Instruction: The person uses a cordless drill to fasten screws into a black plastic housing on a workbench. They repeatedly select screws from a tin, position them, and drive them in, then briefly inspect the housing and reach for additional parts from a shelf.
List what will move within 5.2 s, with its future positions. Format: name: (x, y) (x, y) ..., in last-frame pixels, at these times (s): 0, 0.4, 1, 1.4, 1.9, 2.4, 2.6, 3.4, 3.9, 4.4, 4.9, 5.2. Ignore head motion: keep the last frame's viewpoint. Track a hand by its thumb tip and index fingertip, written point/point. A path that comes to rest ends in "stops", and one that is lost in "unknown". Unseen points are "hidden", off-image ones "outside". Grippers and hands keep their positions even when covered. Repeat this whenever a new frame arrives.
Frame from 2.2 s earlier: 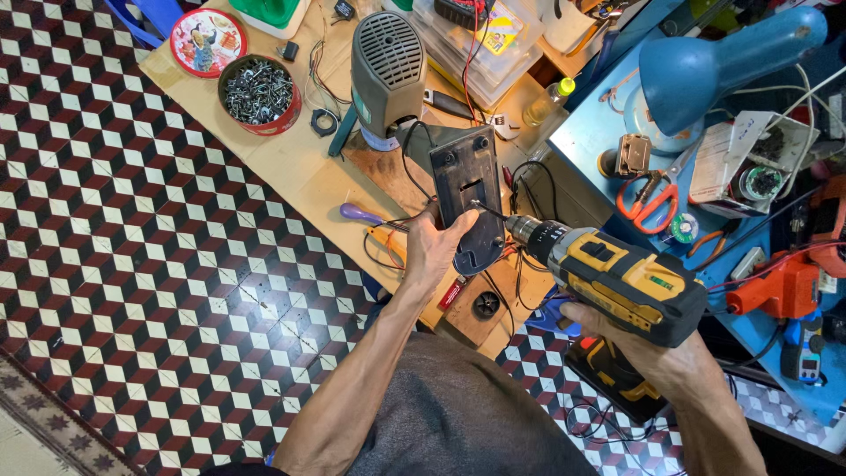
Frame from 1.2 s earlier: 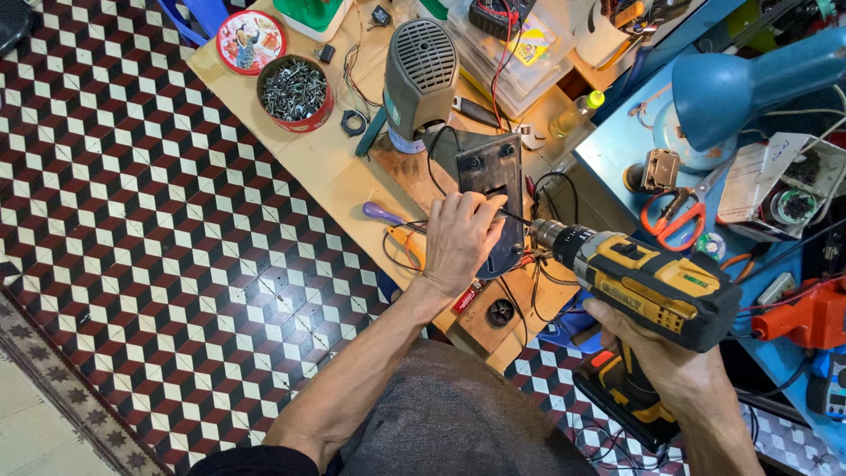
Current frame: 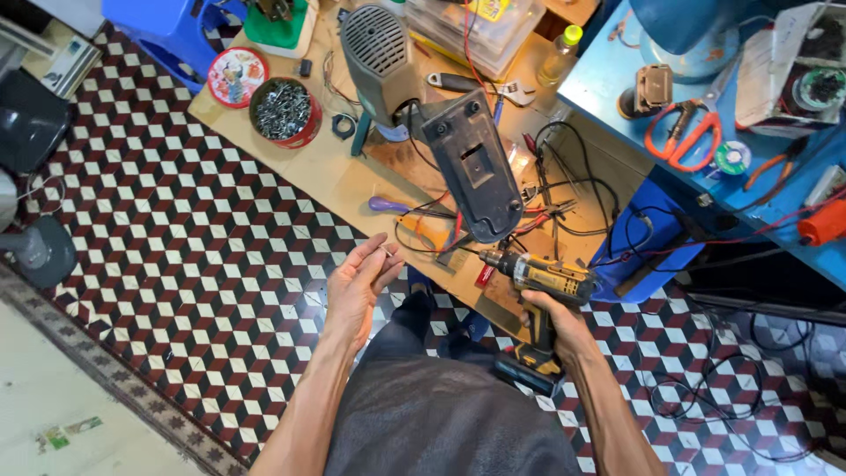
yellow and black cordless drill: (545, 294) (505, 251) (466, 242) stops
small metal screw: (391, 255) (338, 234) (238, 194) (179, 171) hidden hidden hidden hidden hidden hidden hidden hidden
left hand: (378, 252)/(384, 237) (329, 241)/(338, 220) (183, 211)/(197, 196) (164, 171)/(163, 137) (178, 125)/(185, 116) (227, 119)/(233, 118) (235, 127)/(233, 130) (230, 111)/(230, 86) (221, 113)/(232, 106) (231, 117)/(238, 100) (221, 113)/(228, 96) (218, 121)/(224, 110)
right hand: (526, 294)/(517, 294) (493, 231)/(482, 229) (352, 250)/(365, 249) (184, 167)/(193, 170) (216, 137)/(223, 137) (232, 145)/(244, 141) (234, 148)/(246, 144) (240, 135)/(273, 130) (230, 130)/(266, 121) (229, 129)/(266, 123) (228, 124)/(252, 108) (224, 122)/(243, 108)

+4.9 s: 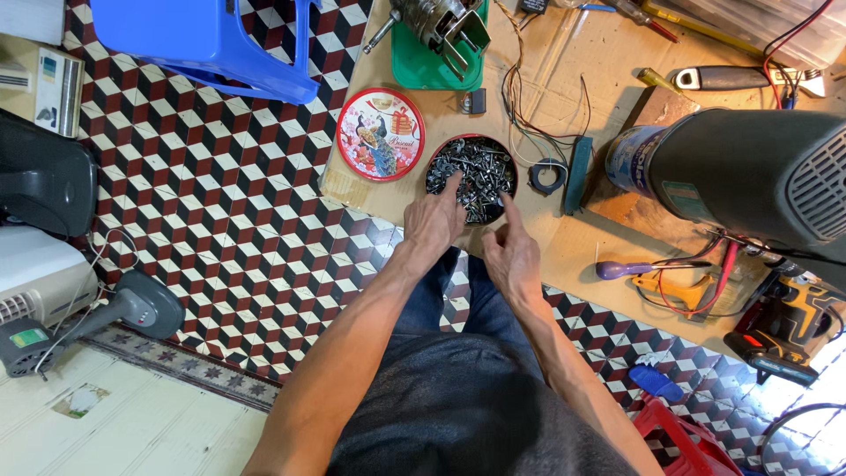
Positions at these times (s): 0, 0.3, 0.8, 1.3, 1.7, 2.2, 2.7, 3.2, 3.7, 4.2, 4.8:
small metal screw: hidden hidden hidden hidden hidden hidden hidden hidden hidden (776, 361) outside
small silver screw: hidden hidden hidden hidden hidden hidden hidden (460, 166) (464, 192) (773, 360) outside
left hand: (458, 207)/(454, 174) (456, 219)/(454, 197) (453, 196)/(445, 171) (458, 192)/(473, 154) (469, 190)/(484, 156) (452, 196)/(455, 179) (468, 170)/(465, 159) (460, 170)/(459, 168) (456, 201)/(462, 184) (764, 394)/(763, 304) outside
right hand: (492, 236)/(509, 197) (477, 228)/(484, 190) (477, 226)/(489, 186) (477, 228)/(490, 189) (481, 225)/(496, 185) (482, 231)/(490, 193) (485, 232)/(495, 194) (500, 204)/(495, 193) (521, 204)/(505, 200) (789, 392)/(777, 367) outside

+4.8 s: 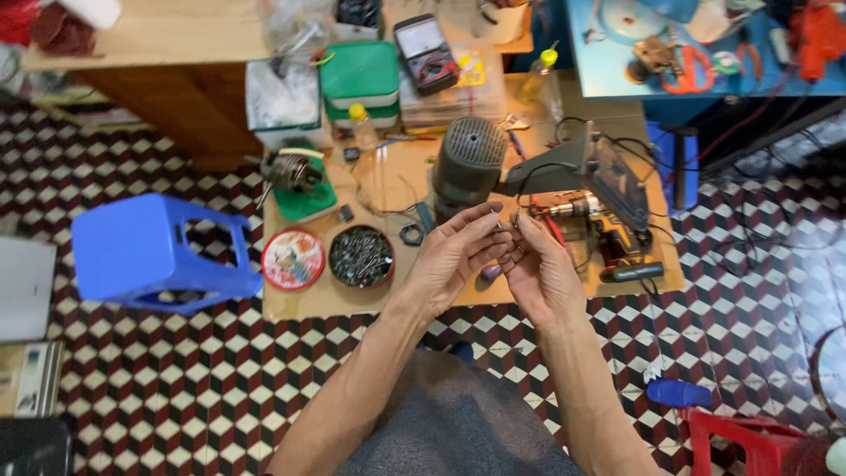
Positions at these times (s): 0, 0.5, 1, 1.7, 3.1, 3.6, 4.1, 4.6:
small metal screw: (516, 221) (399, 236) hidden hidden hidden hidden hidden hidden
small silver screw: (500, 225) (373, 239) (318, 256) hidden hidden hidden hidden hidden
left hand: (482, 217)/(494, 206) (355, 236)/(373, 230) (308, 252)/(317, 261) (306, 227)/(306, 221) (314, 217)/(314, 214) (307, 212)/(318, 219) (306, 214)/(307, 209) (315, 223)/(316, 219)
right hand: (526, 220)/(518, 216) (408, 237)/(401, 239) (357, 240)/(358, 238) (335, 243)/(337, 246) (331, 250)/(327, 253) stops

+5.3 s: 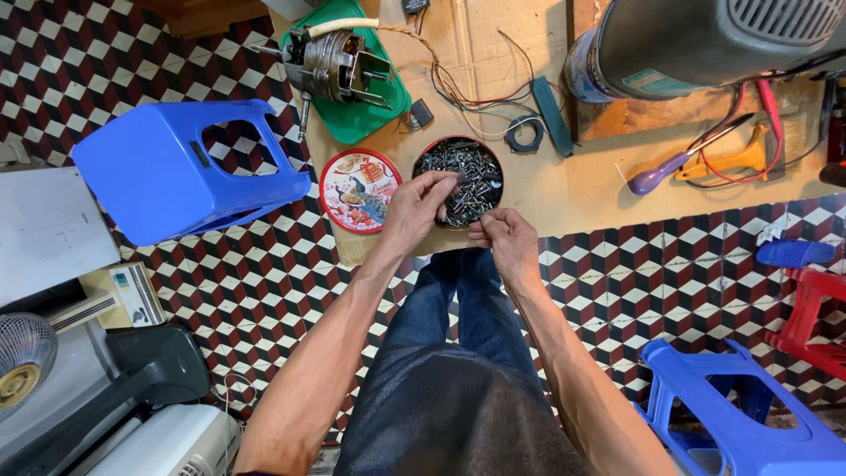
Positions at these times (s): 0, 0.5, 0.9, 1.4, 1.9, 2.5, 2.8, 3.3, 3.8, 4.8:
small metal screw: hidden (539, 197) (638, 240) hidden hidden hidden hidden outside hidden hidden
small silver screw: (460, 178) (523, 199) (618, 224) hidden hidden hidden hidden hidden hidden hidden
left hand: (452, 181)/(460, 179) (508, 210)/(510, 195) (606, 243)/(605, 224) unknown
right hand: (489, 215)/(481, 216) (563, 194)/(561, 181) (643, 259)/(648, 240) unknown

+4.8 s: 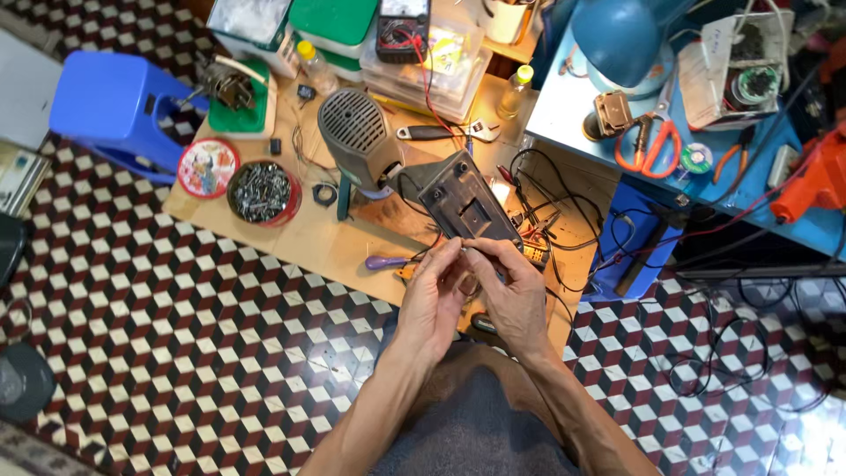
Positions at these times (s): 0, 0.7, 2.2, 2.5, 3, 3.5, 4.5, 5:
black plastic fan base housing: (469, 209) (469, 209) (469, 209) (469, 209) (469, 209) (457, 199) (469, 198) (471, 191)
small silver screw: hidden hidden (474, 249) (490, 246) (515, 241) (480, 206) stops
left hand: (448, 249)/(448, 250) (441, 251)/(446, 238) (458, 256)/(464, 250) (461, 254)/(465, 248) (461, 262)/(464, 253) (472, 225)/(454, 220) (471, 225)/(458, 218) (472, 222)/(461, 216)
right hand: (473, 258)/(468, 246) (493, 230)/(492, 219) (480, 259)/(477, 246) (492, 247)/(492, 238) (519, 243)/(521, 238) (486, 206)/(489, 201) (477, 205)/(487, 208) (483, 191)/(488, 207)

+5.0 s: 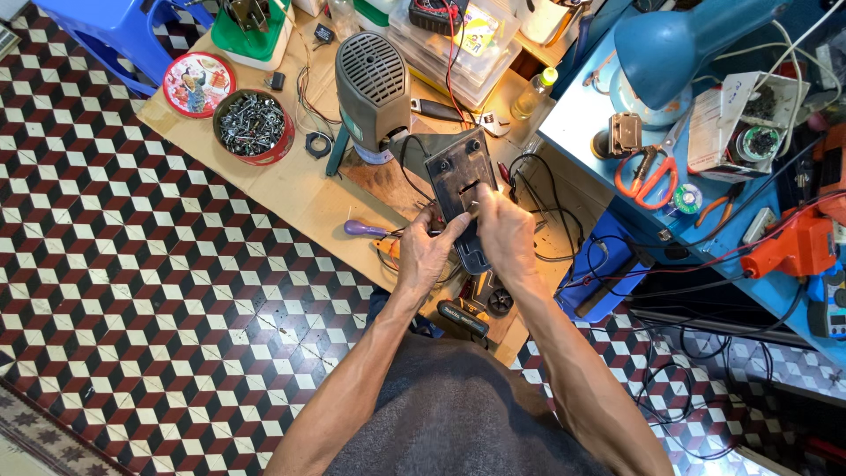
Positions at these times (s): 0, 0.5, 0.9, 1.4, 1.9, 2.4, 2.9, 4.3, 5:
yellow and black cordless drill: (473, 294) (473, 294) (473, 294) (473, 294) (494, 282) (571, 296) (645, 330) (667, 279) (651, 281)
black plastic fan base housing: (465, 193) (497, 204) (519, 209) (527, 206) (506, 208) (500, 212) (501, 223) (488, 227) (481, 227)
small silver screw: (473, 206) hidden hidden hidden (486, 223) stops
left hand: (466, 219)/(454, 211) (472, 220)/(449, 221) (469, 216)/(442, 221) (467, 218)/(449, 223) (472, 232)/(461, 232) (475, 224)/(463, 224) (482, 229)/(472, 227) (485, 234)/(468, 244) (478, 234)/(469, 235)
right hand: (484, 191)/(483, 209) (611, 262)/(589, 272) (757, 279)/(757, 289) (532, 271)/(541, 256) (463, 287)/(487, 292) (544, 324)/(548, 326) (595, 343)/(593, 323) (618, 310)/(621, 292) (613, 315)/(610, 291)

